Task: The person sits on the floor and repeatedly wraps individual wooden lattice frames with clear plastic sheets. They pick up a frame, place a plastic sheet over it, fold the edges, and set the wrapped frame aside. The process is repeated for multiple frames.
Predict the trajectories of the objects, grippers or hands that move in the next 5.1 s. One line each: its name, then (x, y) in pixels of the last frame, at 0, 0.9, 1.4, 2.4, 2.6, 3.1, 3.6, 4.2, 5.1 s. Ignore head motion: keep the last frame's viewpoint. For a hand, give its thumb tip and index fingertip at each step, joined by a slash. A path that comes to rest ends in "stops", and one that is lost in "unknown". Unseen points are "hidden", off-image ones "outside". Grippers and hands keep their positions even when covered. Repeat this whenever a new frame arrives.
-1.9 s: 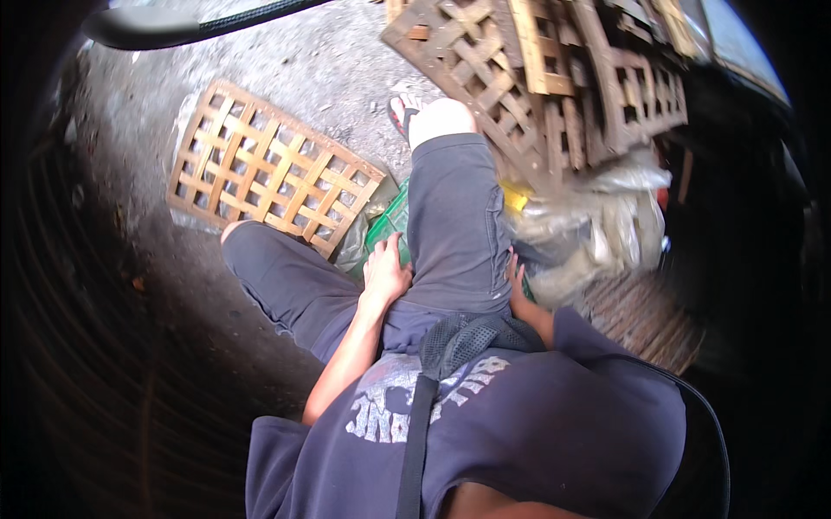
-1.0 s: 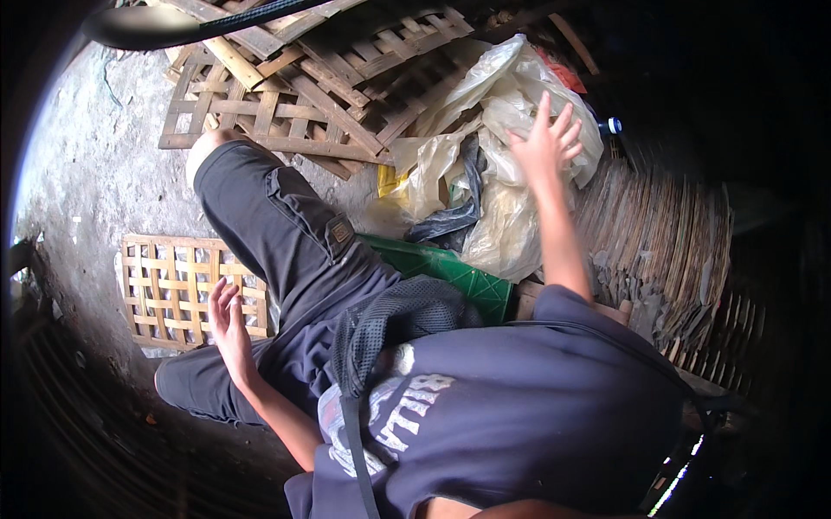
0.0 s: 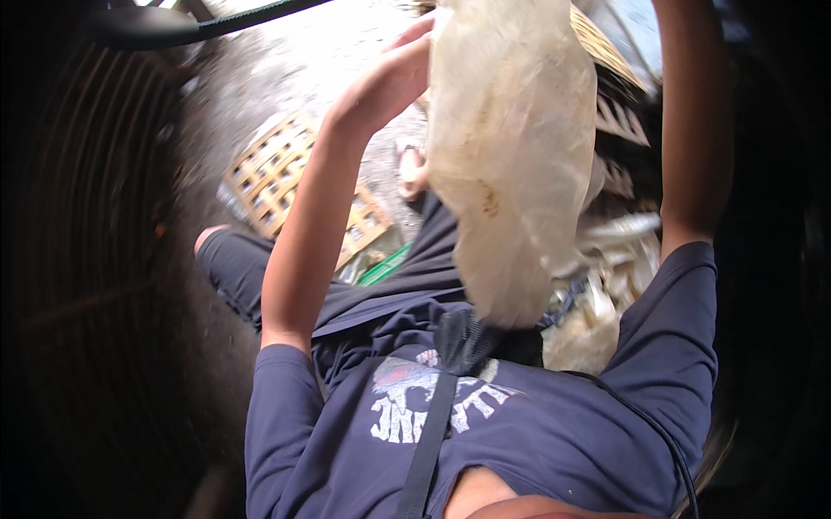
yellowish clear plastic sheet: (510, 156) (304, 103) (290, 150) (329, 189) (304, 200) (281, 211) (291, 205) (310, 204) (309, 195)
left hand: (442, 32)/(459, 16) (295, 163)/(269, 152) (267, 139)/(276, 128) (290, 186)/(288, 182) (252, 205)/(230, 210) (283, 252)/(275, 253) (277, 241)/(282, 245) (279, 248)/(278, 251) (283, 173)/(281, 167)

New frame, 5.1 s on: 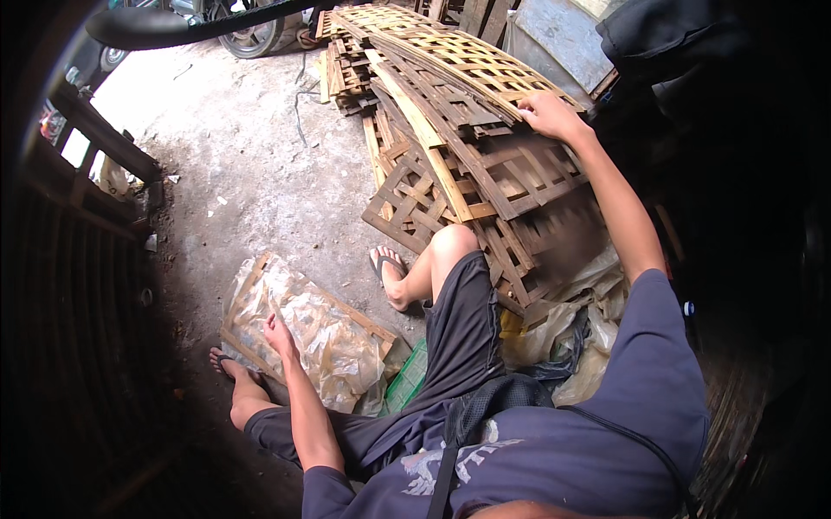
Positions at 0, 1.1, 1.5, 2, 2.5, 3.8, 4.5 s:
light wooden lattice panel: (474, 62) (516, 45) (496, 43) (460, 45) (448, 52) (383, 56) (282, 315)
left hand: (276, 321)/(272, 314) (278, 322)/(274, 311) (285, 317)/(281, 305) (285, 320)/(282, 309) (293, 319)/(291, 308) (317, 210)/(327, 194) (270, 365)/(278, 366)
right hand: (518, 118)/(520, 108) (562, 33)/(567, 33) (549, 44)/(551, 40) (532, 44)/(504, 32) (500, 43)/(494, 33) unknown

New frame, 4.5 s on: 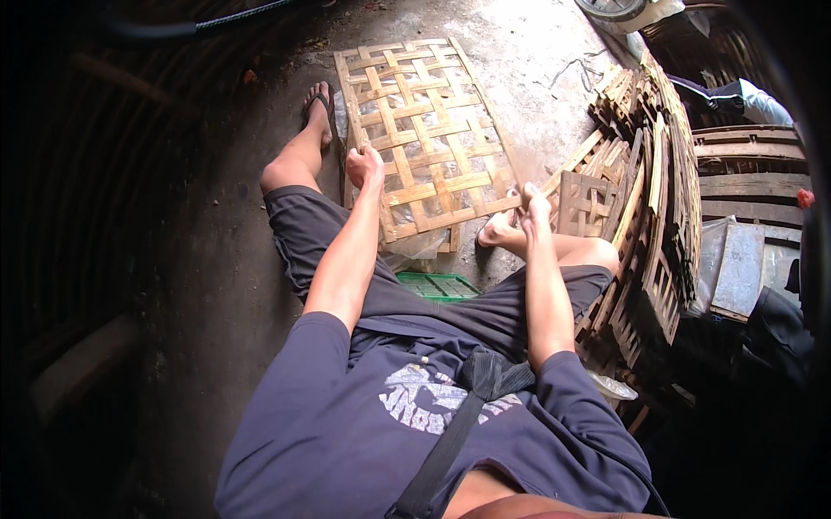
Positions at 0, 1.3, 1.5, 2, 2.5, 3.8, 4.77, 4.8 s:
light wooden lattice panel: (426, 134) (421, 77) (411, 76) (418, 116) (410, 119) (416, 139) (396, 150) (392, 151)
left hand: (363, 145)/(362, 154) (395, 150)/(414, 173) (379, 147)/(401, 168) (334, 122)/(364, 129) (304, 128)/(328, 129) (349, 127)/(347, 113) (329, 141)/(324, 132) (325, 143)/(320, 134)
right hand: (525, 185)/(524, 182) (390, 147)/(420, 145) (382, 153)/(405, 145) (498, 119)/(499, 123) (515, 143)/(510, 134) (484, 203)/(492, 202) (469, 194)/(460, 205) (469, 193)/(458, 205)

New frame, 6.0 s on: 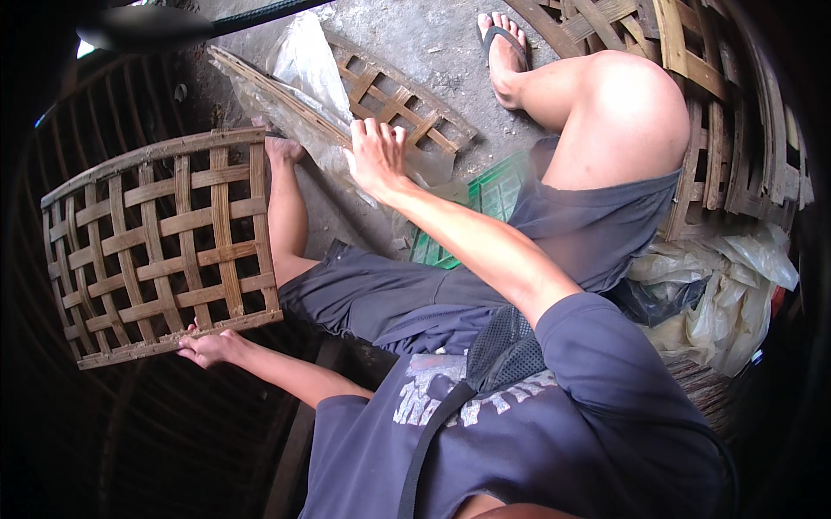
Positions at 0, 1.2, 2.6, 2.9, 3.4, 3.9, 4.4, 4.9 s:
yellowish clear plastic sheet: (292, 110) (256, 118) hidden hidden hidden hidden hidden hidden
stack of lattice panels layered with plastic: (296, 106) (276, 119) (381, 204) (381, 204) (381, 204) hidden hidden hidden
light wooden lattice panel: (162, 247) (167, 246) (316, 117) (319, 112) (321, 109) (324, 125) (318, 136) (322, 145)
whitish clear plastic sheet: hidden hidden hidden hidden hidden (728, 379) (728, 379) (750, 335)
left hand: (179, 341)/(173, 338) (166, 343)/(165, 338) (307, 184)/(308, 180) (329, 178)/(331, 179) (339, 175)/(343, 168) (293, 118)/(300, 112) (272, 136)/(279, 130) (272, 144)/(280, 138)
right hand: (347, 150)/(359, 128) (332, 173)/(327, 155) (429, 76)/(436, 78) (416, 87)/(428, 85) (417, 96)/(439, 80) (502, 362)/(497, 344) (659, 255)/(660, 256) (758, 237)/(759, 249)

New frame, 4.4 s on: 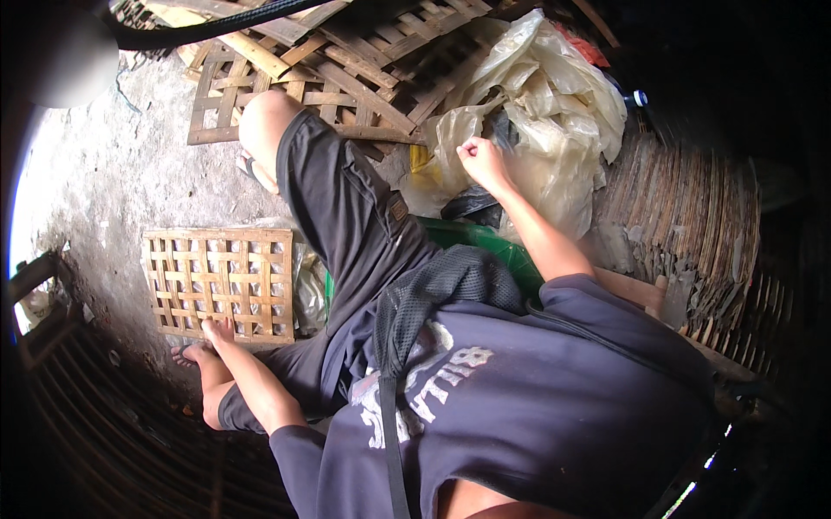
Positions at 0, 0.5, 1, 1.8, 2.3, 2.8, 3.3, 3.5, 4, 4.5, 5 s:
whitish clear plastic sheet: (571, 97) (573, 82) (575, 81) (692, 30) hidden (192, 325) (174, 404) (167, 388) (157, 328) (201, 302) (229, 280)
left hand: (198, 311)/(202, 309) (201, 317)/(206, 314) (204, 335)/(209, 332) (106, 324)/(97, 307) (128, 313)/(73, 294) (132, 331)/(130, 323) (145, 416)/(138, 406) (146, 414)/(138, 405) (152, 374)/(146, 364) (209, 337)/(214, 340) (272, 316)/(275, 318)
right hand: (461, 149)/(466, 150) (513, 56)/(531, 61) (560, 84)/(572, 74) unknown

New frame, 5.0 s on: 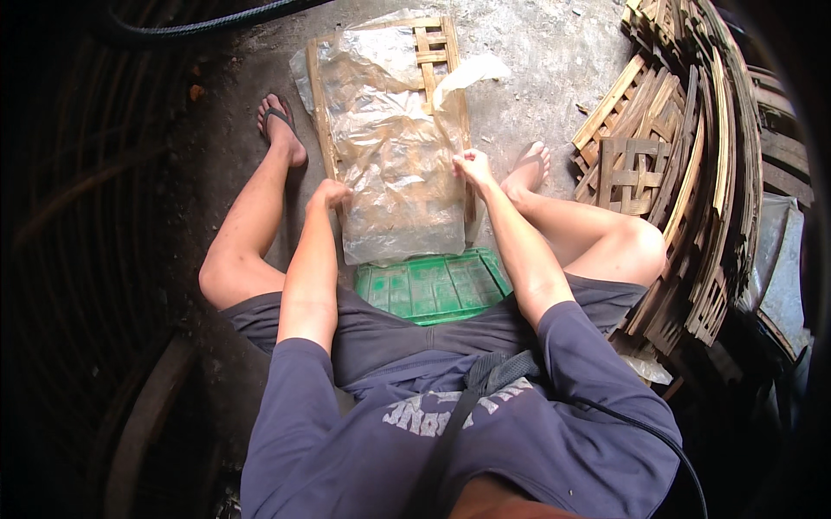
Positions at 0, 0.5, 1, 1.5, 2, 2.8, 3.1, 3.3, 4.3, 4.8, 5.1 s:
whitish clear plastic sheet: (393, 143) (359, 63) (358, 120) (368, 137) (388, 124) (384, 131) stops
dark weathered lattice panel: (740, 191) (740, 191) (740, 191) (740, 191) (740, 191) (739, 147) (755, 163) (768, 169) hidden hidden hidden
left hand: (351, 194)/(348, 198) (281, 75)/(287, 72) (329, 167)/(326, 163) (335, 189)/(326, 181) (346, 154)/(320, 142) (384, 126)/(377, 110) (386, 125)/(387, 109) (394, 114)/(399, 99) (684, 278)/(687, 269) (748, 254)/(730, 223) (761, 242)/(758, 241)
right hand: (452, 154)/(453, 155) outside (440, 154)/(441, 152) (452, 197)/(456, 199) (463, 176)/(470, 174) (742, 227)/(745, 233) (781, 256)/(780, 259) (796, 267)/(794, 270) unknown

